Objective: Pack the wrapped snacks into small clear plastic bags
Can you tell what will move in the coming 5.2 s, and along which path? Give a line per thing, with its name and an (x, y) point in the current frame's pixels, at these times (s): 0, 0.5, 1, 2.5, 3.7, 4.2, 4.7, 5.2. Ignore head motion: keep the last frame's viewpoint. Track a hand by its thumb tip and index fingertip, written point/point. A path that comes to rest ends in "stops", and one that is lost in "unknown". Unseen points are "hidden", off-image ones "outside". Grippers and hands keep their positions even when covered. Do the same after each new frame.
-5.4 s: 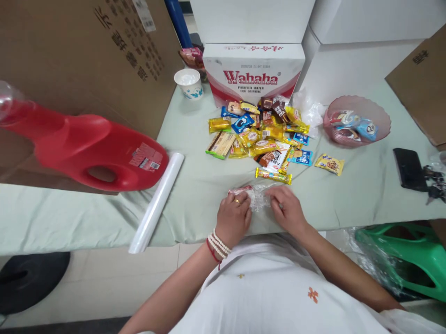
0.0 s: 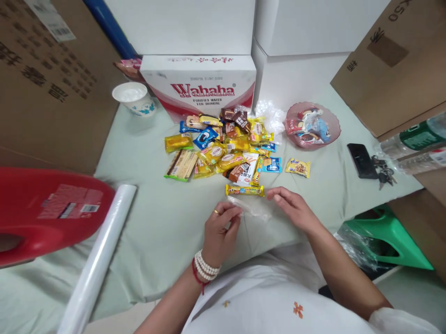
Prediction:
clear plastic sheet: (249, 207) (236, 208) (227, 217) (228, 219) (225, 207) (233, 205) (239, 205) (239, 209)
left hand: (237, 213)/(243, 211) (214, 217)/(216, 217) (209, 223)/(203, 228) (225, 210)/(212, 192) (198, 203)/(210, 203) (206, 201)/(193, 187) (232, 212)/(234, 214) (232, 210)/(230, 210)
right hand: (266, 201)/(264, 199) (259, 200)/(261, 203) (241, 207)/(240, 204) (238, 205)/(232, 201) (247, 208)/(248, 200) (240, 198)/(244, 197) (250, 193)/(251, 192) (245, 210)/(245, 210)

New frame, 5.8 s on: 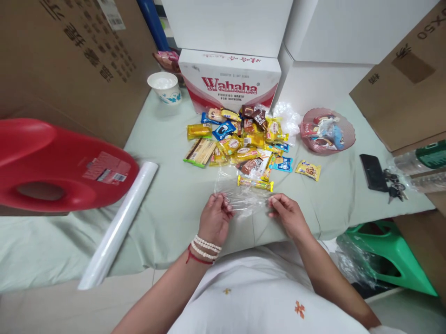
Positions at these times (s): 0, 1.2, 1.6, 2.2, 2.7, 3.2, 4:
clear plastic sheet: (244, 195) (236, 198) (234, 198) (233, 202) (235, 217) (240, 212) (235, 212)
left hand: (225, 192)/(225, 197) (218, 186)/(218, 191) (207, 187)/(207, 191) (206, 192)/(206, 198) (194, 205)/(181, 200) (226, 217)/(225, 196) (207, 207)/(211, 188)
right hand: (272, 196)/(269, 200) (256, 213)/(253, 203) (276, 202)/(273, 204) (245, 214)/(249, 217) (277, 216)/(283, 222) (299, 216)/(305, 226) (264, 163)/(254, 159)

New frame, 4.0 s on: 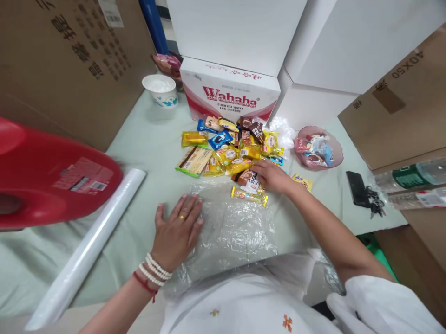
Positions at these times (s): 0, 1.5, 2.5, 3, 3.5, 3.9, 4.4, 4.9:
clear plastic sheet: (229, 227) (229, 227) (226, 214) (222, 209) (224, 215) (214, 222) (214, 222) (232, 218)
yellow wrapped cake: (239, 166) (222, 222) (226, 222) (226, 222) (227, 220) (217, 223) (216, 221) (228, 219)
left hand: (199, 221)/(204, 201) (204, 230)/(204, 207) (187, 230)/(186, 236) (184, 236)/(196, 225) (217, 222)/(225, 214) (193, 233)/(202, 225) (205, 225)/(205, 227) (228, 235)/(234, 217)
right hand: (260, 176)/(250, 171) (230, 232)/(223, 215) (263, 221)/(261, 225) (238, 190)/(237, 185) (228, 197)/(228, 199) (237, 231)/(218, 227) (232, 231)/(216, 230) (254, 216)/(252, 211)

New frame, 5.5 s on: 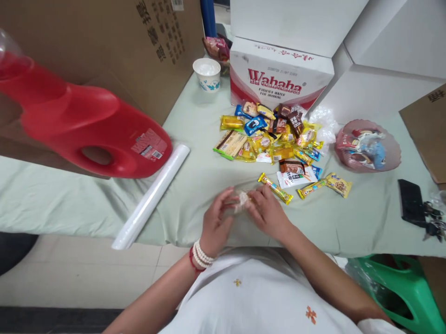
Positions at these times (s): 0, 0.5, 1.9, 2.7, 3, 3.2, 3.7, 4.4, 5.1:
clear plastic sheet: (241, 200) (253, 202) (358, 143) (365, 143) stops
yellow wrapped cake: (242, 200) (254, 201) (358, 143) (365, 143) stops
clear plastic sheet: hidden hidden hidden (334, 122) (315, 174) (295, 193) (322, 195) (298, 202) (292, 224)
left hand: (232, 216)/(239, 193) (245, 201)/(249, 195) unknown
right hand: (244, 207)/(243, 197) (261, 203)/(254, 196) (362, 139)/(361, 135) (342, 121)/(345, 122) (318, 179)/(320, 176) (297, 199)/(295, 198) (332, 204)/(330, 201) (310, 206)/(309, 207) (301, 205)/(303, 206)

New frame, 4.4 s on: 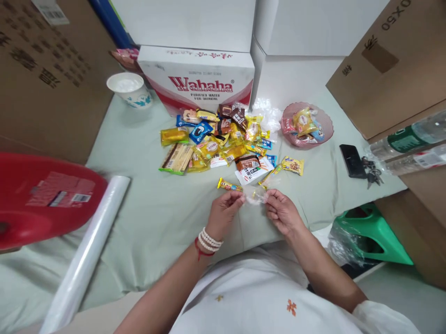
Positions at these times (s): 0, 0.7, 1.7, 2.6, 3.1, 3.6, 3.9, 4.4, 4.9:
clear plastic sheet: (255, 196) (252, 219) (231, 220) (235, 215) (233, 219) (204, 212) (201, 225) (209, 224) (220, 213)
left hand: (247, 197)/(244, 198) (227, 231)/(224, 231) (211, 196)/(209, 202) (218, 209)/(214, 212) (220, 222)/(216, 204) (166, 218)/(171, 225) (162, 244)/(152, 225) (166, 203)/(169, 207) (193, 219)/(194, 204)
right hand: (264, 196)/(268, 196) (254, 198)/(260, 197) (246, 211)/(247, 199) (244, 208)/(249, 211) (243, 217)/(241, 208) (239, 203)/(242, 205) (234, 208)/(234, 208) (235, 190)/(240, 200) (246, 173)/(246, 180)

